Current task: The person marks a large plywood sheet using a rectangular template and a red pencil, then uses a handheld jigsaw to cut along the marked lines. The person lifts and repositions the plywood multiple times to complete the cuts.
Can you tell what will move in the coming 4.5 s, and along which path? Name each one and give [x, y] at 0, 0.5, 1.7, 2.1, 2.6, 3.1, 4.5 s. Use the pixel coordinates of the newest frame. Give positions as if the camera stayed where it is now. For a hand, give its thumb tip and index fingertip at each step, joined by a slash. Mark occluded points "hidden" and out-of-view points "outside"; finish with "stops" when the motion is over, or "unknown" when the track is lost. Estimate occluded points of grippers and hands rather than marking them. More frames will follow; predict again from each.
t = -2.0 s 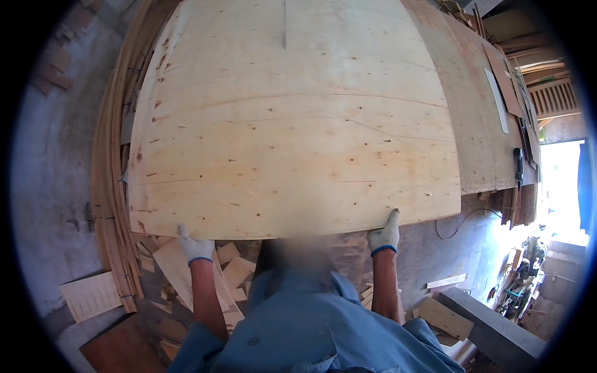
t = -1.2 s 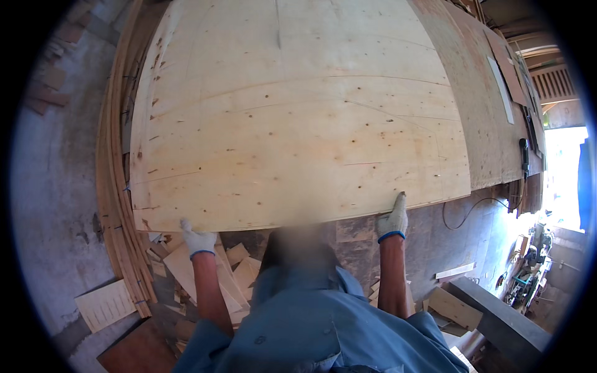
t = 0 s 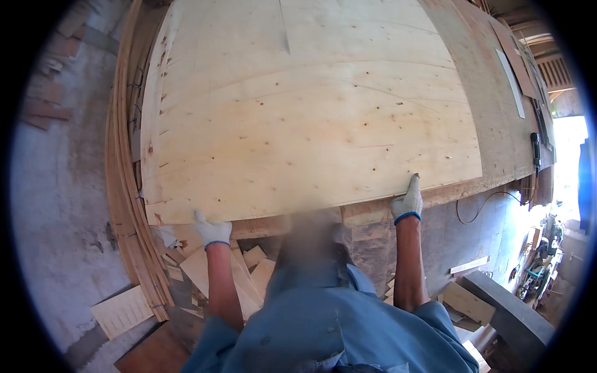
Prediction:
large pale plywood sheet: [303, 86] [300, 77] [299, 73] [299, 72] [295, 48] [283, 35] [249, 58]
left hand: [195, 208]/[203, 199] [190, 198]/[200, 189] [189, 178]/[197, 172] [188, 174]/[197, 169] [169, 169]/[176, 163] [144, 173]/[155, 163] [148, 142]/[160, 130]
right hand: [411, 177]/[406, 176] [399, 180]/[412, 160] [404, 149]/[400, 148] [394, 156]/[404, 146] [427, 128]/[419, 126] [433, 116]/[426, 112] [334, 125]/[318, 118]

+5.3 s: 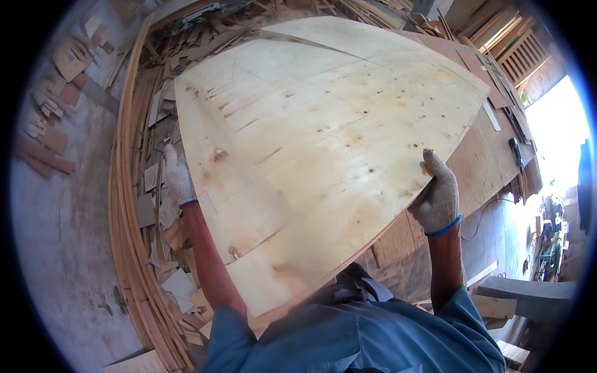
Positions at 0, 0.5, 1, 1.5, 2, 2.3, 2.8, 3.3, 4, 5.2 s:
large pale plywood sheet: [312, 121] [348, 123] [375, 128] [379, 131] [370, 127] [375, 125] [385, 122] [380, 121] [391, 121] [417, 123]
left hand: [177, 144]/[195, 135] [211, 144]/[219, 139] [271, 164]/[280, 154] [280, 179]/[289, 168] [244, 157]/[254, 149] [232, 139]/[242, 133] [235, 131]/[244, 129] [254, 129]/[259, 128] [317, 160]/[315, 152] [424, 219]/[410, 204]
right hand: [427, 152]/[412, 148] [441, 166]/[427, 160] [477, 184]/[463, 179] [483, 206]/[470, 202] [486, 207]/[472, 202] [484, 208]/[470, 204] [477, 212]/[464, 208] [473, 223]/[463, 222] [486, 220]/[476, 224] [470, 219]/[461, 225]

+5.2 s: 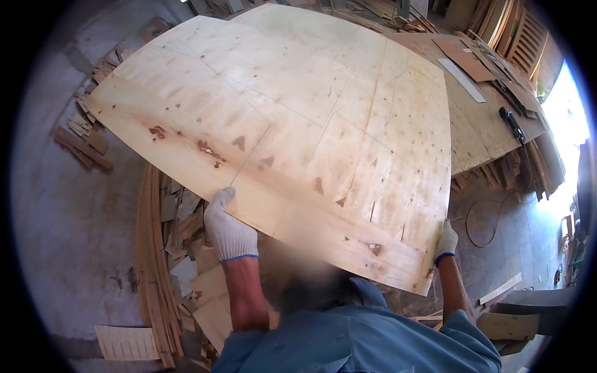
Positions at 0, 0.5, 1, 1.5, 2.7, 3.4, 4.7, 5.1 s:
large pale plywood sheet: [294, 117] [310, 117] [324, 114] [332, 110] [340, 104] [317, 129] [285, 122] [281, 109]
left hand: [227, 189]/[232, 180] [274, 213]/[271, 203] [307, 238]/[284, 228] [314, 231]/[303, 225] [367, 270]/[346, 273] [247, 306]/[250, 303] [195, 273]/[208, 270] [194, 259]/[182, 249]
right hand: [446, 219]/[436, 227] [444, 209]/[434, 216] [449, 189]/[442, 198] [452, 168]/[446, 177] [488, 161]/[483, 173] [478, 212]/[476, 212] [503, 204]/[481, 205] [488, 207]/[472, 209]

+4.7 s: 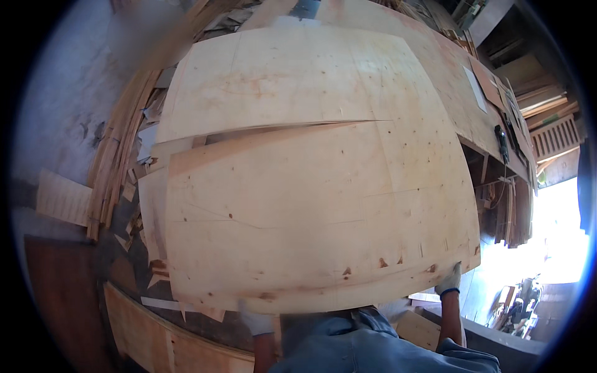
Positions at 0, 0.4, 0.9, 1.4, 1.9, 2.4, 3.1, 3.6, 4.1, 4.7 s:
large pale plywood sheet: [312, 168] [311, 158] [296, 155] [284, 151] [279, 149] [272, 148] [276, 143] [275, 139] [276, 136] [276, 130]
left hand: [249, 301]/[255, 295] [265, 306]/[249, 297] [186, 276]/[181, 269] [179, 269]/[169, 260] [163, 251]/[173, 250] [176, 253]/[168, 244] [181, 254]/[170, 242] [178, 245]/[169, 237] [181, 243]/[170, 234] [182, 236]/[172, 228]
right hand: [459, 262]/[445, 255] [450, 255]/[440, 249] [426, 284]/[410, 274] [408, 289]/[395, 277] [402, 286]/[390, 276] [399, 285]/[389, 275] [396, 284]/[385, 274] [397, 279]/[385, 269] [397, 276]/[386, 267] [397, 269]/[386, 259]

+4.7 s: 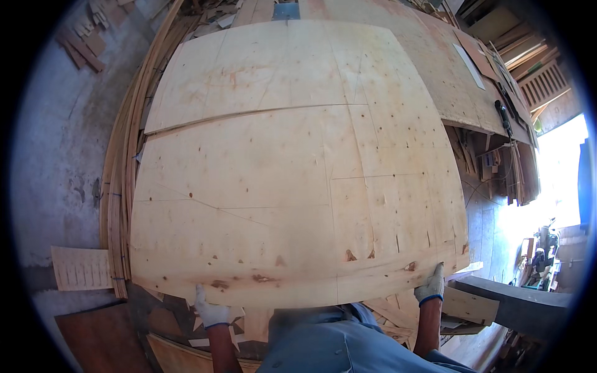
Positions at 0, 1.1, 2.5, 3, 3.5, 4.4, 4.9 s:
large pale plywood sheet: [295, 153] [295, 137] [290, 123] [291, 111] [291, 103] [292, 88] [296, 81]
left hand: [221, 291]/[203, 283] [196, 265]/[206, 263] [221, 255]/[195, 245] [212, 234]/[198, 230] [200, 225]/[200, 222] [196, 199]/[203, 197] [218, 199]/[203, 192]
right hand: [441, 263]/[428, 256] [441, 248]/[430, 243] [442, 231]/[428, 227] [440, 218]/[425, 214] [438, 209]/[423, 206] [438, 185]/[423, 183] [437, 170]/[424, 169]

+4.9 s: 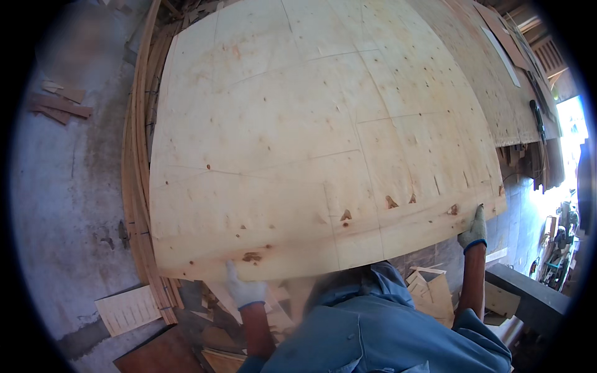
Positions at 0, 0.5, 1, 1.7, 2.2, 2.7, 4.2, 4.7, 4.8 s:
large pale plywood sheet: [315, 110] [313, 96] [307, 92] [305, 85] [304, 84] [301, 82] [262, 90] [289, 99] [291, 102]
left hand: [252, 267]/[233, 258] [255, 252]/[230, 240] [247, 242]/[231, 235] [220, 219]/[229, 212] [221, 214]/[230, 210] [221, 210]/[228, 205] [205, 189]/[213, 191] [163, 101]/[170, 106] [165, 101]/[174, 105]
right hand: [480, 205]/[465, 199] [477, 190]/[464, 186] [475, 184]/[461, 180] [469, 172]/[454, 166] [463, 169]/[449, 165] [460, 166]/[445, 162] [328, 129]/[329, 140] [280, 125]/[287, 135] [279, 125]/[286, 135]

